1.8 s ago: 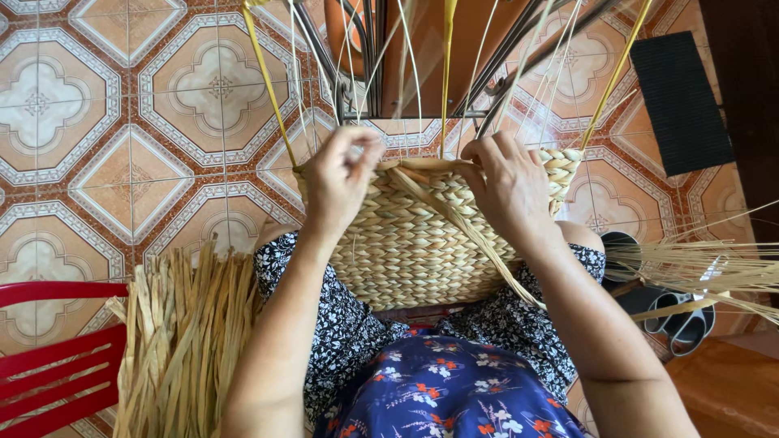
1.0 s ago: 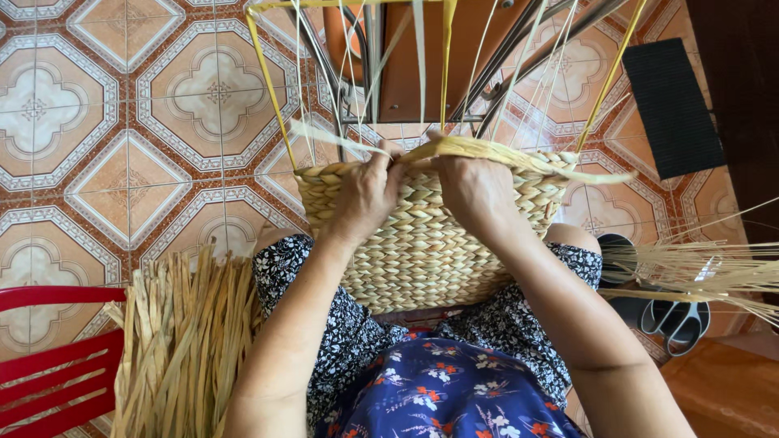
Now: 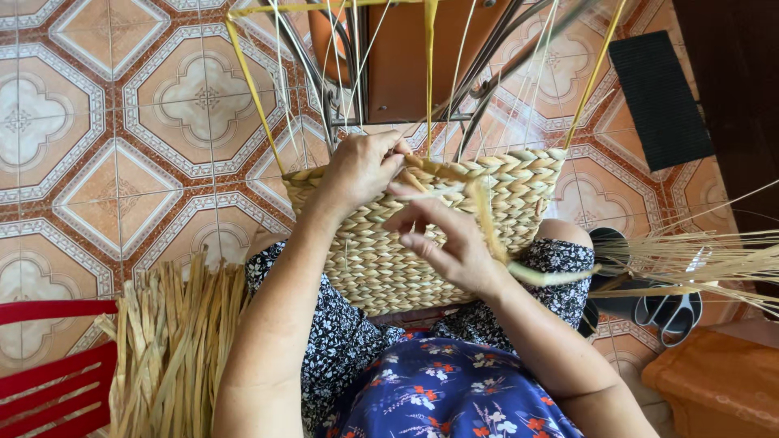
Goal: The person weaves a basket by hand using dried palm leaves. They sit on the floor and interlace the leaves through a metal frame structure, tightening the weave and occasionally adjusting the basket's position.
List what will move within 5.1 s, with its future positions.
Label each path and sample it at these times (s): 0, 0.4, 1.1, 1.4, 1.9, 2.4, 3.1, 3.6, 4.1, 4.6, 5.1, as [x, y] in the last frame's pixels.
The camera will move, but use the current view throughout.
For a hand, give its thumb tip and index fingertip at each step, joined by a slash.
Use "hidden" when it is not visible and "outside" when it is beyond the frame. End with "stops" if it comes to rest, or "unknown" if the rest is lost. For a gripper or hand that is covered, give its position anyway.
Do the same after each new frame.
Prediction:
short dried palm leaf strip: [414, 183] [447, 210] [432, 186] [439, 115] [435, 131] [449, 150] [484, 162] [472, 176] [461, 189] [475, 184] [471, 179]
long tapered dried palm leaf strip: [489, 231] [486, 177] [444, 174] hidden hidden hidden [488, 186] [541, 172] [565, 181] [619, 211] [615, 212]
left hand: [403, 155]/[409, 153] [412, 164]/[420, 157] [410, 158]/[408, 147] [423, 159]/[414, 154] [423, 143]/[416, 145] [429, 152]/[427, 151] [429, 169]/[444, 152] [434, 159]/[432, 157] [441, 143]/[445, 138] [460, 154]/[467, 144] [446, 139]/[445, 140]
right hand: [408, 236]/[399, 194] [475, 196]/[488, 159] [461, 208]/[465, 192] [441, 137]/[444, 108] [450, 136]/[442, 124] [472, 140]/[469, 128] [510, 198]/[513, 187] [461, 149]/[460, 126] [536, 153]/[516, 165] [513, 165]/[526, 138] [514, 188]/[518, 166]

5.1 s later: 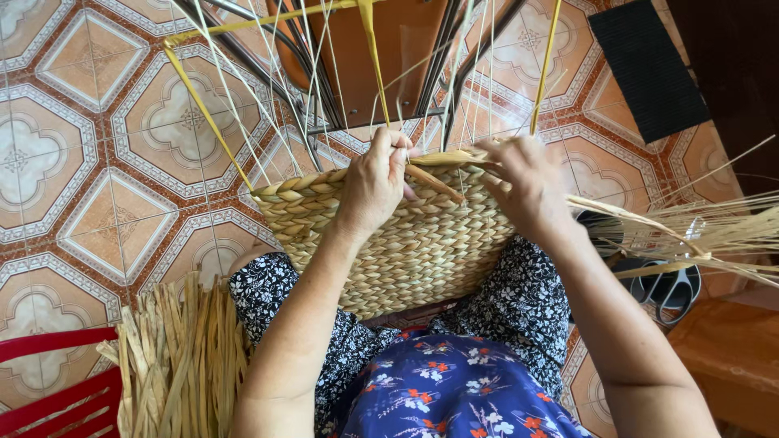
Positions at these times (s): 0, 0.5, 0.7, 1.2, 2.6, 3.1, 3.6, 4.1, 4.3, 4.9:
short dried palm leaf strip: [435, 183] [426, 155] [425, 148] [442, 159] hidden hidden hidden [450, 134] [450, 134] hidden
long tapered dried palm leaf strip: [578, 201] [578, 185] [540, 208] [469, 186] [493, 184] [493, 215] stops
long thick dried palm leaf strip: hidden hidden hidden hidden hidden [131, 382] [415, 306] [560, 213] [632, 167] [544, 143]
left hand: [404, 147]/[405, 147] [417, 155]/[415, 152] [414, 151]/[413, 150] [428, 155]/[433, 150] [208, 375]/[198, 377] [148, 408]/[147, 401] [383, 339]/[379, 323] [407, 169]/[407, 152] [433, 139]/[432, 123] [435, 159]/[433, 154]
right hand: [479, 186]/[480, 164] [447, 153]/[437, 126] [436, 154]/[434, 149] [456, 160]/[465, 149] [534, 227]/[545, 227] [509, 289]/[502, 274] [514, 250]/[502, 245] [744, 178]/[755, 178] [530, 152]/[536, 142] [445, 143]/[448, 127]

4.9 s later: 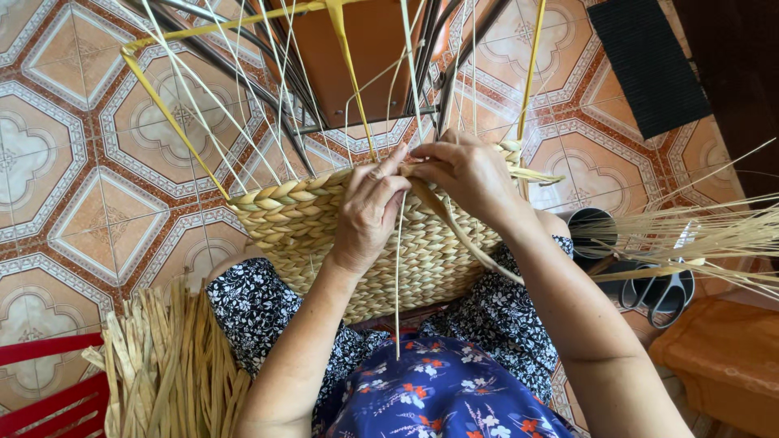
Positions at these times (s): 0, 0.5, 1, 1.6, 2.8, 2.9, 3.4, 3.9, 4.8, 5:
long tapered dried palm leaf strip: [465, 241] [429, 189] [517, 49] [525, 125] [563, 154] [585, 152] [533, 175] [491, 184] [481, 181] [479, 180]
long thick dried palm leaf strip: [517, 172] [486, 163] [538, 187] [447, 190] [563, 140] [590, 132] [534, 112] [579, 132] [596, 225] [498, 148]
left hand: [409, 186]/[406, 183] [411, 151]/[405, 148] [411, 160]/[411, 155] [427, 161]/[430, 158] [442, 161]/[439, 163] [437, 147]/[431, 149] [431, 162]/[434, 155] [432, 140]/[432, 140] [440, 144]/[442, 142] [450, 150]/[453, 143]
right hand: [419, 171]/[421, 153] [435, 202]/[444, 188] [433, 167]/[433, 147] [467, 172]/[468, 146] [450, 162]/[446, 146] [455, 172]/[455, 156] [459, 129]/[460, 119] [524, 124]/[503, 133] [498, 153]/[503, 123] [486, 158]/[494, 141]

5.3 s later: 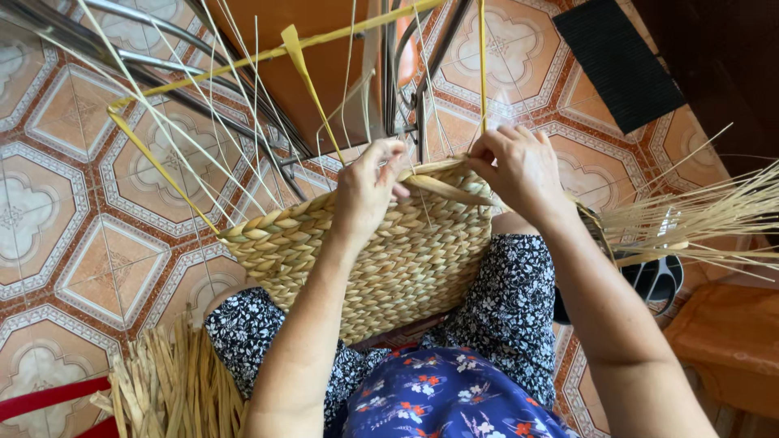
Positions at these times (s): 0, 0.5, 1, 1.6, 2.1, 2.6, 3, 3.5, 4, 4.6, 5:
long tapered dried palm leaf strip: [456, 193] [562, 177] [509, 132] [564, 188] [480, 157] [492, 153] [570, 170] [457, 187] [512, 221] [481, 167] [583, 80]
long thick dried palm leaf strip: [453, 162] [591, 222] [555, 195] [443, 170] [486, 180] [484, 173] [517, 68] [527, 114] [493, 154] [482, 155] [559, 175]
left hand: [400, 161]/[399, 153] [427, 168]/[425, 165] [412, 165]/[411, 163] [423, 149]/[424, 150] [421, 151]/[426, 149] [439, 175]/[441, 158] [430, 153]/[424, 156] [430, 148]/[431, 145] [448, 153]/[454, 149] [461, 167]/[458, 146] [443, 143]/[443, 144]
right hand: [468, 166]/[481, 158] [460, 168]/[461, 158] [434, 155]/[433, 138] [457, 176]/[459, 149] [496, 163]/[503, 154] [508, 177]/[515, 170] [454, 147]/[448, 132] [503, 150]/[488, 148] [502, 159]/[508, 153] [499, 171]/[500, 160] [478, 130]/[479, 120]

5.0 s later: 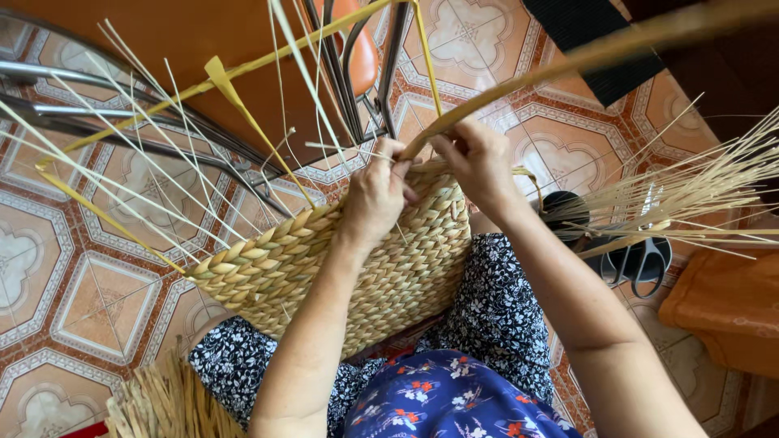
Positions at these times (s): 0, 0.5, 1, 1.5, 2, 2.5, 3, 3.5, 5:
long tapered dried palm leaf strip: [536, 77] [458, 148] [466, 150] [557, 135] [458, 155] [478, 176] [490, 174] [492, 183] [384, 242]
long thick dried palm leaf strip: [526, 174] [479, 187] [468, 180] [474, 51] [425, 60] [455, 71] [458, 70] [587, 92] [404, 96]
left hand: [406, 155]/[407, 155] [426, 160]/[428, 146] [402, 151]/[401, 148] [447, 164]/[439, 162] [435, 145]/[433, 144] [420, 134]/[428, 133] [416, 140]/[421, 141] [460, 156]/[449, 128] [422, 158]/[402, 150]
right hand: [438, 138]/[438, 129] [467, 154]/[468, 126] [480, 155]/[491, 145] [452, 138]/[447, 124] [440, 119]/[429, 112] [471, 109]/[457, 112] [480, 105]/[467, 119] [607, 63]/[560, 84] [438, 150]/[435, 132]

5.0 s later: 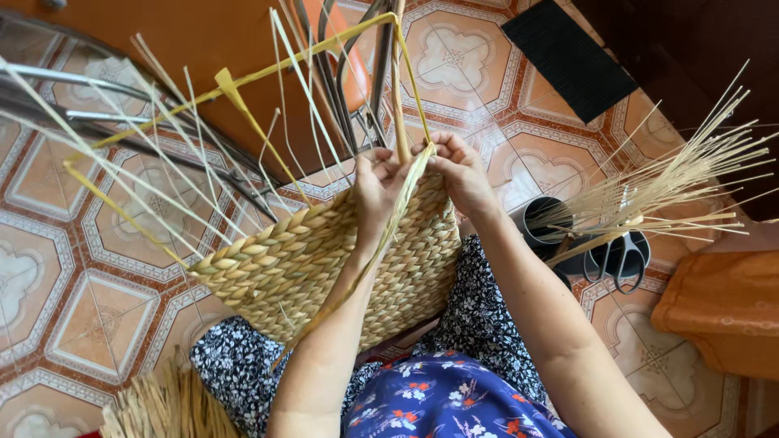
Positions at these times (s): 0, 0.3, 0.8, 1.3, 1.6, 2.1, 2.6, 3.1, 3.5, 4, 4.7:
woven basket on a yellow metal frame: [346, 265] [348, 271] [354, 273] [356, 284] [360, 279] [357, 275] [351, 267] [345, 254] stops
long tapered dried palm leaf strip: [380, 243] [375, 248] [418, 235] [411, 250] [415, 248] [414, 244] [406, 227] [407, 202] [335, 192] [302, 102] [387, 173]
long thick dried palm leaf strip: [399, 103] [340, 219] [357, 184] [355, 192] [359, 187] [350, 186] [342, 183] [335, 184] [397, 160] [300, 231] [377, 210]
left hand: [416, 162]/[397, 154] [383, 210]/[378, 207] [220, 409]/[220, 403] outside outside outside [281, 326]/[288, 316] [409, 212]/[381, 169] [353, 142]/[377, 158] [407, 134]/[408, 141] [374, 194]/[367, 172]
right hand: [431, 156]/[429, 139] [433, 158]/[432, 141] [441, 158]/[445, 146] [437, 174]/[436, 161] [444, 171]/[444, 158] [440, 162]/[438, 146] [435, 156]/[432, 140] [436, 143]/[424, 122] [419, 146]/[413, 129] [418, 136]/[416, 132] [413, 145]/[418, 139]

